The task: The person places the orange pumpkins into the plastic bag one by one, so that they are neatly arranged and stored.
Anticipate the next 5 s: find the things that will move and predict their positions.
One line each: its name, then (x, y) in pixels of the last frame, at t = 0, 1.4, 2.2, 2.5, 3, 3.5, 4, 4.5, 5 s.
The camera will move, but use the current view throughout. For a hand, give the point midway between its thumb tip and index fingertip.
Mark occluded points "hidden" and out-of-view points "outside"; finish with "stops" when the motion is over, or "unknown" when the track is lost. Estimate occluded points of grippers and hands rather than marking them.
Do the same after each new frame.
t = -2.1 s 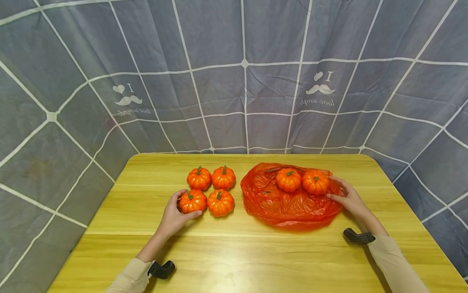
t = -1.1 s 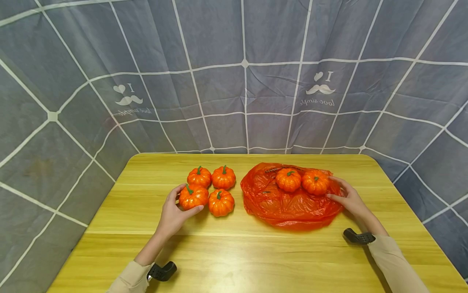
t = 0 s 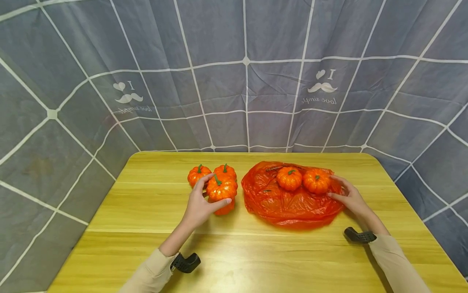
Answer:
small orange pumpkin: (222, 188) (263, 174) (272, 171) (270, 169) (267, 168) (265, 170) (265, 173) stops
left hand: (220, 186) (263, 172) (271, 169) (270, 167) (265, 167) (263, 170) (263, 172) (263, 174) (262, 175)

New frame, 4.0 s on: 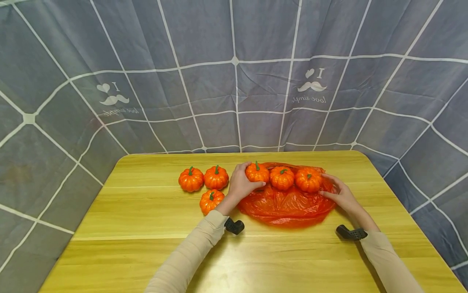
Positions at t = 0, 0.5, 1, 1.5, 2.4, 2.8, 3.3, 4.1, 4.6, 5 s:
left hand: (256, 172) (255, 175) (255, 176) (254, 176) (248, 174) (239, 178) (221, 184) (208, 199) stops

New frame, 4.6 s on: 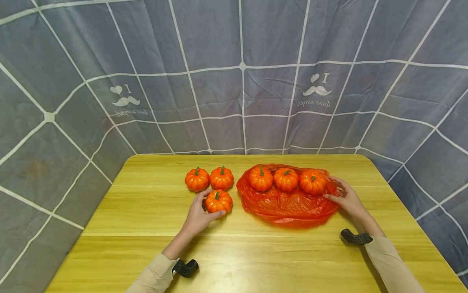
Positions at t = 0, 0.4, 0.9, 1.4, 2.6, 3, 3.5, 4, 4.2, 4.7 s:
small orange pumpkin: (219, 203) (219, 203) (220, 203) (227, 200) (269, 191) (282, 189) (293, 192) (306, 196) (308, 197) (312, 202)
left hand: (215, 201) (216, 202) (216, 201) (224, 200) (266, 189) (279, 187) (292, 190) (304, 195) (307, 196) (311, 201)

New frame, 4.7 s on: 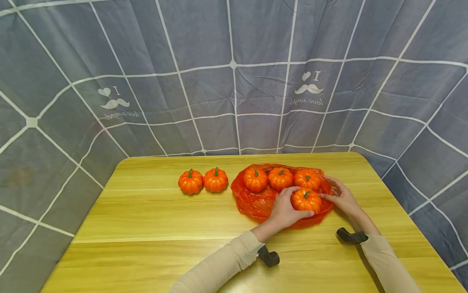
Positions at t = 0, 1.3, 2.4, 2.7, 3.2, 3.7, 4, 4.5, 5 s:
left hand: (306, 201) (306, 204) (304, 201) (293, 195) (271, 187) (241, 183) (225, 183) (199, 176) (186, 176)

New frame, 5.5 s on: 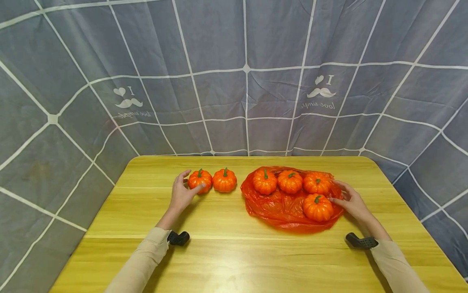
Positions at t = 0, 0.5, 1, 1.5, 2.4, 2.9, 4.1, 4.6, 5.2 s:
small orange pumpkin: (200, 181) (200, 181) (199, 182) (199, 183) (197, 187) (213, 188) (264, 193) (284, 192) (292, 197)
left hand: (194, 178) (196, 180) (196, 181) (195, 182) (193, 186) (210, 187) (261, 192) (281, 192) (290, 196)

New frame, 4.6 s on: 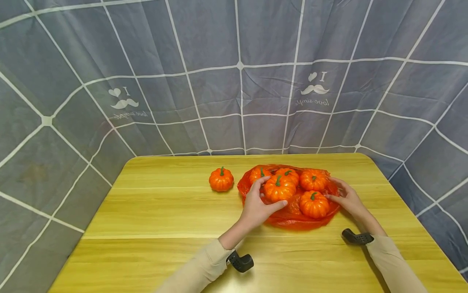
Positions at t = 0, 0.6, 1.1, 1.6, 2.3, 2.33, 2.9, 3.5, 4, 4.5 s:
small orange pumpkin: (279, 189) (287, 194) (287, 198) (287, 200) (286, 202) (286, 202) (289, 203) stops
left hand: (277, 189) (286, 193) (286, 198) (285, 199) (284, 201) (284, 201) (286, 203) (287, 202) (277, 196) (254, 189)

